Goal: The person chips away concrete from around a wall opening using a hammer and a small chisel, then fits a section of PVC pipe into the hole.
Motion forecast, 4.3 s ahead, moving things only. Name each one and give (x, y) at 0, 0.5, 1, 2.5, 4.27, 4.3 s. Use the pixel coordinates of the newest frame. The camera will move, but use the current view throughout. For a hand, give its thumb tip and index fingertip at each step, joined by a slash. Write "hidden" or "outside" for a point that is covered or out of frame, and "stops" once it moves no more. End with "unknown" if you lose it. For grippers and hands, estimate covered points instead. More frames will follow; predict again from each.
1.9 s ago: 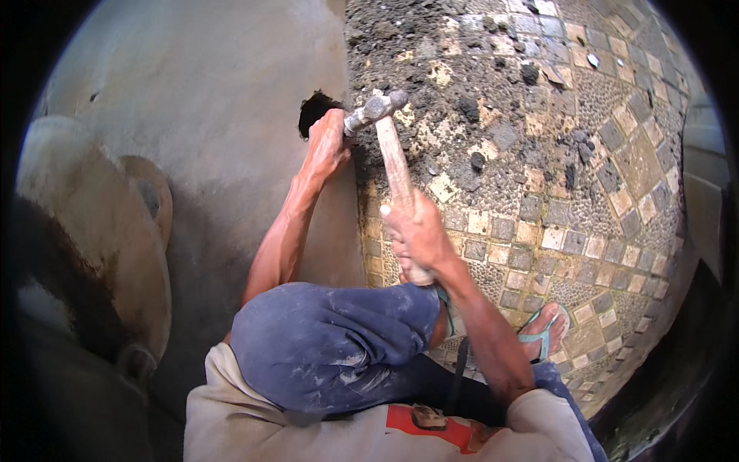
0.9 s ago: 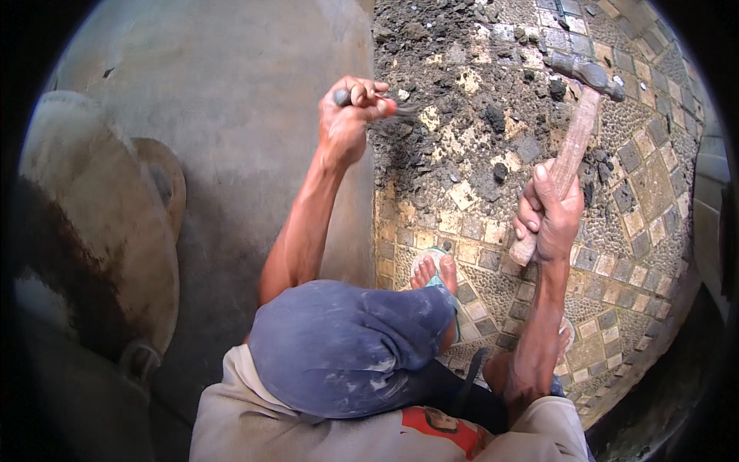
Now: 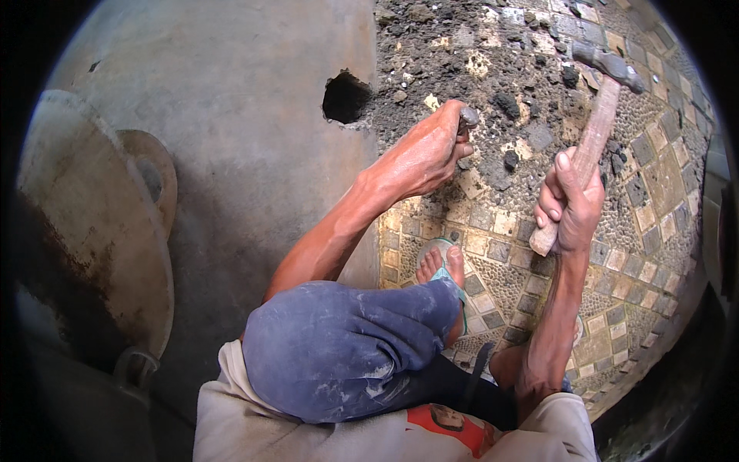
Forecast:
wooden-handled hammer: (591, 141) (581, 150) (583, 151) (660, 174) (633, 182) (630, 187)
chisel with orange handle: (462, 122) (429, 105) (378, 95) (380, 84) (391, 91) (389, 90)
left hand: (469, 148)/(465, 130) (409, 120)/(429, 103) (383, 103)/(401, 90) (375, 93)/(380, 79) (381, 101)/(392, 86) (380, 102)/(391, 85)
right hand: (564, 153)/(564, 161) (564, 154)/(561, 166) (568, 154)/(565, 167) (638, 148)/(604, 161) (572, 162)/(560, 176) (579, 158)/(564, 175)

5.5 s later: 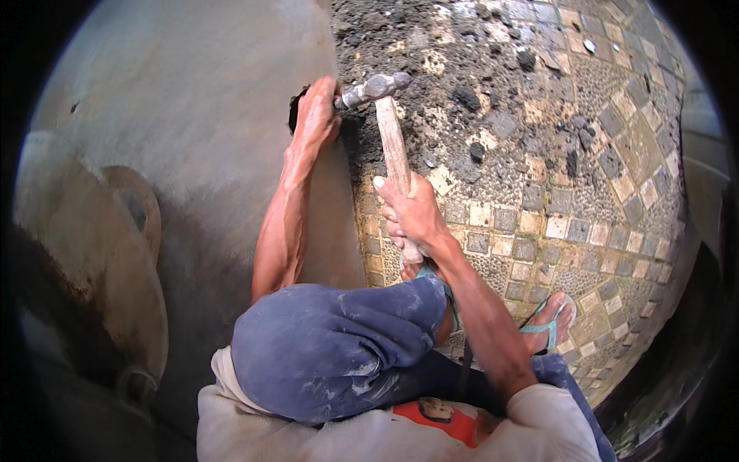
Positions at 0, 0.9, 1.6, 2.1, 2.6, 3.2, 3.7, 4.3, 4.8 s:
wooden-handled hammer: (395, 156) (570, 134) (487, 145) (483, 134) (520, 109) (572, 138) (523, 261) (536, 262) (539, 257)
chisel with orange handle: (335, 104) (342, 99) (339, 91) (337, 89) (398, 117) (357, 241) (336, 201) (312, 84) (359, 243)
left hand: (330, 106)/(339, 91) (335, 106)/(341, 96) (329, 102)/(337, 91) (329, 97)/(335, 88) (404, 132)/(411, 126) (376, 245)/(374, 233) (348, 209)/(344, 200) (327, 78)/(311, 70) (386, 235)/(370, 226)
right hand: (377, 183)/(382, 188) (547, 133)/(524, 154) (432, 147)/(422, 158) (424, 150)/(413, 168) (503, 122)/(510, 144) (569, 182)/(570, 180) (521, 318)/(523, 308) (528, 308)/(529, 303) (529, 295)/(531, 290)

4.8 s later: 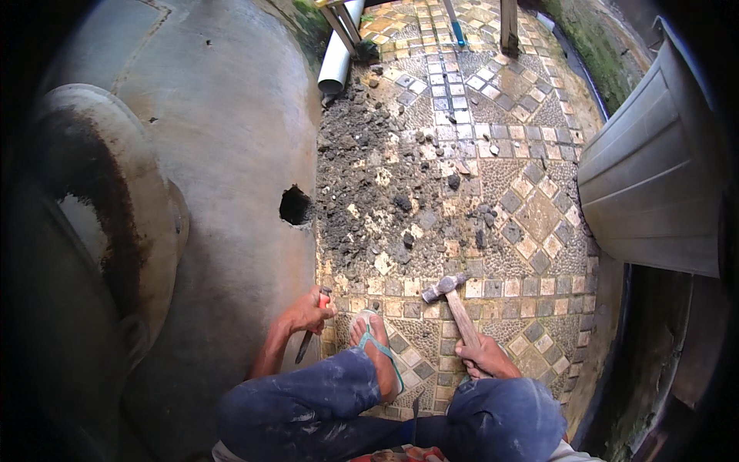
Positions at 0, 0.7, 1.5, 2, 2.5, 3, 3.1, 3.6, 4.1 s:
wooden-handled hammer: (463, 321) (460, 321) (465, 323) (465, 318) (466, 324) (454, 322) (458, 320) (471, 300) (468, 301)
chisel with orange handle: (316, 315) (319, 325) (365, 269) (316, 227) (285, 196) (293, 202) (315, 213) (376, 243) (414, 237)
left hand: (338, 309)/(326, 303) (338, 325)/(331, 324) (381, 283)/(364, 272) (340, 223)/(333, 218) (293, 193)/(292, 184) (304, 203)/(302, 195) (328, 212)/(323, 202) (394, 252)/(382, 237) (421, 259)/(410, 239)
right hand: (459, 351)/(461, 350) (462, 352)/(461, 346) (465, 344)/(462, 344) (470, 342)/(466, 339) (469, 345)/(465, 342) (454, 351)/(456, 341) (462, 346)/(471, 329) (487, 315)/(488, 307) (488, 329)/(494, 311)

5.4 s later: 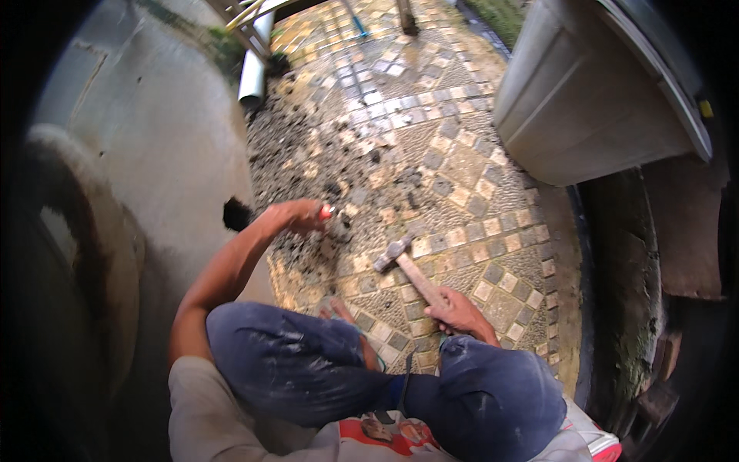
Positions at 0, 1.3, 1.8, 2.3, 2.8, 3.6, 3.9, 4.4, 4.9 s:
wooden-handled hammer: (420, 283) (446, 265) stops
chisel with orange handle: (323, 214) (364, 152) (324, 266) (366, 289) (563, 212) (588, 352) (628, 370) (663, 339) outside
left hand: (325, 231)/(318, 222) (375, 175)/(374, 172) (352, 295)/(355, 286) (398, 300)/(394, 297) (581, 231)/(551, 224) (593, 390)/(574, 378) (644, 399)/(626, 388) (659, 385)/(638, 379) outside
right hand: (428, 311)/(430, 299) (585, 314)/(562, 278) (553, 356)/(551, 349) (563, 349)/(559, 347) (580, 328)/(573, 330) unknown

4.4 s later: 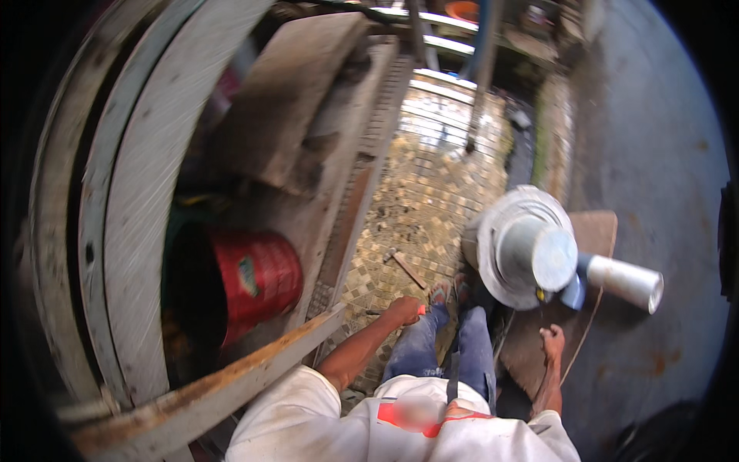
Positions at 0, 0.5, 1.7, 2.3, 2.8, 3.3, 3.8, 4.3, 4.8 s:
chisel with orange handle: (419, 310) (384, 351) (391, 359) (409, 366) (386, 355) (347, 388) (267, 378) (239, 333) (244, 401)
black and yellow tape measure: (543, 296) (542, 295) (369, 14) hidden hidden hidden hidden hidden hidden
left hand: (413, 317)/(410, 313) (390, 361)/(381, 357) (400, 361)/(399, 363) (423, 361)/(423, 362) (397, 353)/(393, 356) (348, 385)/(347, 377) (338, 407)/(334, 395) (392, 384)/(394, 385) (442, 383)/(446, 380)
right hand: (542, 330)/(552, 325) (538, 285)/(544, 280) (356, 41)/(359, 11) (339, 20)/outside (426, 269)/(419, 242) (386, 369)/(364, 350) (285, 353)/(263, 359) (251, 313)/(231, 302) (335, 418)/(321, 416)

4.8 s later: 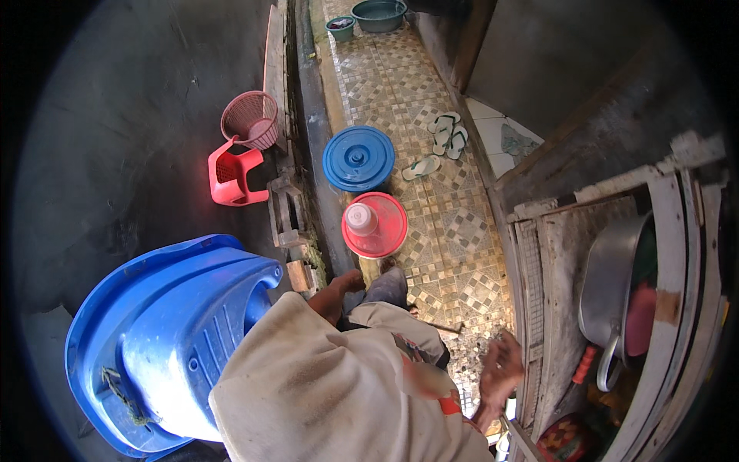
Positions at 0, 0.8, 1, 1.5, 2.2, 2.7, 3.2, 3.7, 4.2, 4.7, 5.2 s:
blue lidded bucket: (358, 159) (358, 159) (358, 159) (358, 159) (358, 159) (358, 159) (358, 159) (358, 159) (358, 160) (347, 149) (328, 112)
left hand: (362, 288)/(359, 290) (377, 260)/(380, 261) (376, 251)/(381, 256) (402, 211)/(401, 212) (399, 225)/(401, 231) (394, 186)/(396, 190) (397, 180)/(397, 186) (386, 195)/(396, 202) (372, 206)/(381, 210) (363, 198)/(374, 199) (330, 153)/(336, 157)
right hand: (492, 345)/(504, 331) (438, 205)/(442, 205) (460, 216)/(462, 219) (472, 149)/(469, 153) (461, 118)/(453, 117) (460, 109)/(457, 114) (400, 94)/(394, 97) (363, 135)/(363, 133) (360, 142)/(365, 141) (344, 132)/(354, 131) (332, 91)/(342, 92)

